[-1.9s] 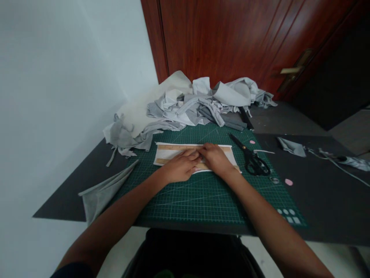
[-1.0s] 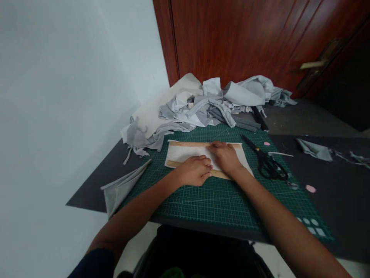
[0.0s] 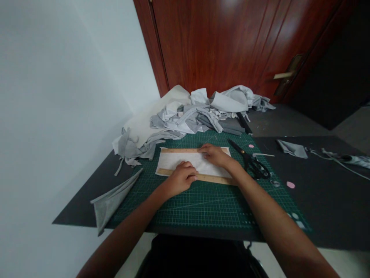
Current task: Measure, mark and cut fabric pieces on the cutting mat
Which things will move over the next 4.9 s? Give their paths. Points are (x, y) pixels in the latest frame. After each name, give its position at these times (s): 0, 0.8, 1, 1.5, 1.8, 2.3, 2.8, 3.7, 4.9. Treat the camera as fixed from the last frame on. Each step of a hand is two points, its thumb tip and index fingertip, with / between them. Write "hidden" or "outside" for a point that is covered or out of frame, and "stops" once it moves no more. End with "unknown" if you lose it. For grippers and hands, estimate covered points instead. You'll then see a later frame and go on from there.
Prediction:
long wooden ruler: (198, 177) (197, 193) (193, 190) (192, 183) (192, 183) (191, 177) (197, 172) (193, 187) (193, 194)
reddish wooden ruler: (194, 151) (191, 158) (192, 159) (192, 159) (192, 159) (192, 159) (192, 159) (190, 164) (193, 164)
white rectangular fabric piece: (195, 163) (192, 171) (192, 172) (192, 170) (193, 170) (193, 170) (192, 173) (191, 177) (191, 180)
left hand: (196, 177)/(197, 178) (196, 197)/(197, 194) (195, 193)/(197, 193) (195, 192)/(194, 175) (200, 197)/(196, 175) (204, 209)/(205, 188) (206, 209)/(199, 189) (196, 193)/(196, 185) (195, 194)/(194, 195)
right hand: (206, 157)/(197, 153) (203, 166)/(200, 164) (203, 197)/(200, 186) (203, 176)/(204, 182) (205, 183)/(205, 182) (208, 169)/(206, 171) (208, 176)/(204, 174) (202, 169)/(199, 172) (206, 165)/(201, 163)

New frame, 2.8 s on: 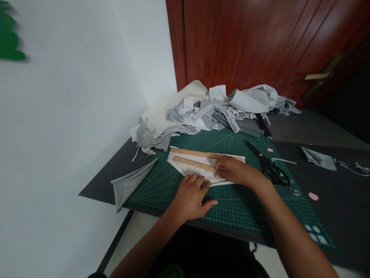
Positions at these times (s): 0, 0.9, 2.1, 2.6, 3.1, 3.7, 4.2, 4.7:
long wooden ruler: (210, 168) (205, 181) (204, 189) stops
reddish wooden ruler: (206, 154) (204, 159) (206, 159) (206, 160) (206, 160) (203, 161) stops
white rectangular fabric piece: (206, 168) (205, 171) (204, 175) stops
left hand: (217, 204)/(211, 185) (209, 187)/(208, 180) (206, 189)/(205, 189) stops
right hand: (221, 173)/(217, 171) (215, 166)/(211, 168) (220, 162)/(214, 160) (221, 162)/(214, 163) (221, 163)/(212, 160) (218, 164)/(208, 161) (216, 164)/(212, 164) (220, 165)/(213, 166)

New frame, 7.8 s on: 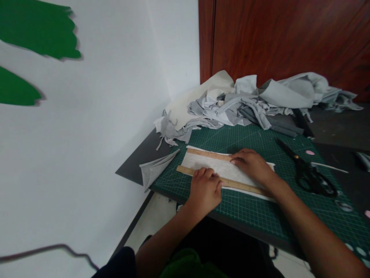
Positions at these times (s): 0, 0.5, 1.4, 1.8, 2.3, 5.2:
left hand: (221, 184)/(220, 181) (224, 186)/(221, 174) stops
right hand: (233, 160)/(229, 159) (233, 160)/(229, 159) (250, 165)/(246, 157) (252, 170)/(249, 157) (259, 188)/(254, 185) (249, 189)/(254, 186)

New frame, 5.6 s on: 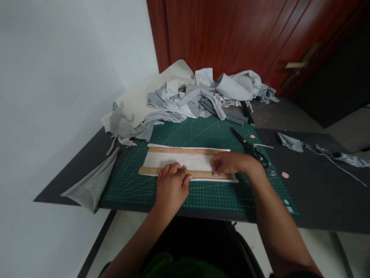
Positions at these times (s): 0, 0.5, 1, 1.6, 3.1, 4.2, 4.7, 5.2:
left hand: (188, 176)/(188, 170) (192, 175)/(188, 168) (190, 178)/(189, 169) (197, 180)/(187, 169) (200, 183)/(185, 168) stops
right hand: (217, 177)/(217, 173) (219, 181)/(215, 171) (217, 186)/(214, 171) (219, 185)/(216, 172) (217, 180)/(215, 171) (208, 152)/(208, 152) (210, 151)/(213, 152) (210, 152)/(208, 148)

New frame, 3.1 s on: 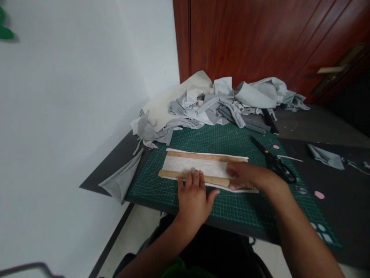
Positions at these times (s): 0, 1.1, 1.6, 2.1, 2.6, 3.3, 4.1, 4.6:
left hand: (216, 189)/(202, 172) (217, 190)/(206, 174) (217, 190)/(206, 174) (217, 190)/(206, 174) (215, 189)/(206, 173) (215, 191)/(207, 174) (215, 192)/(208, 175) (220, 196)/(208, 177)
right hand: (234, 188)/(233, 179) (225, 159)/(225, 158) (228, 157)/(231, 159) (228, 158)/(226, 155) (231, 160)/(231, 158) stops

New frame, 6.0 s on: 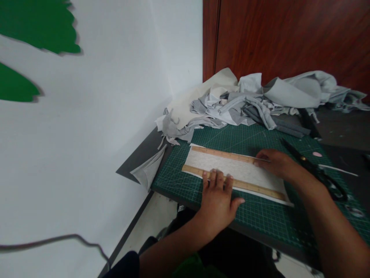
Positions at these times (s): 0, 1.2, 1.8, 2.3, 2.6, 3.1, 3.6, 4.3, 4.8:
long wooden ruler: (229, 181) (229, 181) (230, 175) (232, 176) (233, 176) (233, 176) (233, 176) (235, 176) (230, 177)
left hand: (244, 200)/(232, 177) (238, 192)/(231, 174) (244, 205)/(256, 201) (296, 247)/(274, 197) (299, 246)/(280, 203) (299, 246)/(282, 203) (301, 247)/(280, 202) (285, 230)/(264, 187) (273, 235)/(260, 189)
right hand: (255, 162)/(255, 161) (265, 187)/(260, 177) (265, 190)/(259, 177) (266, 191)/(259, 176) (266, 190)/(259, 176) (265, 189)/(259, 176) (265, 189)/(258, 177) (264, 190)/(258, 177) (261, 191)/(257, 176)

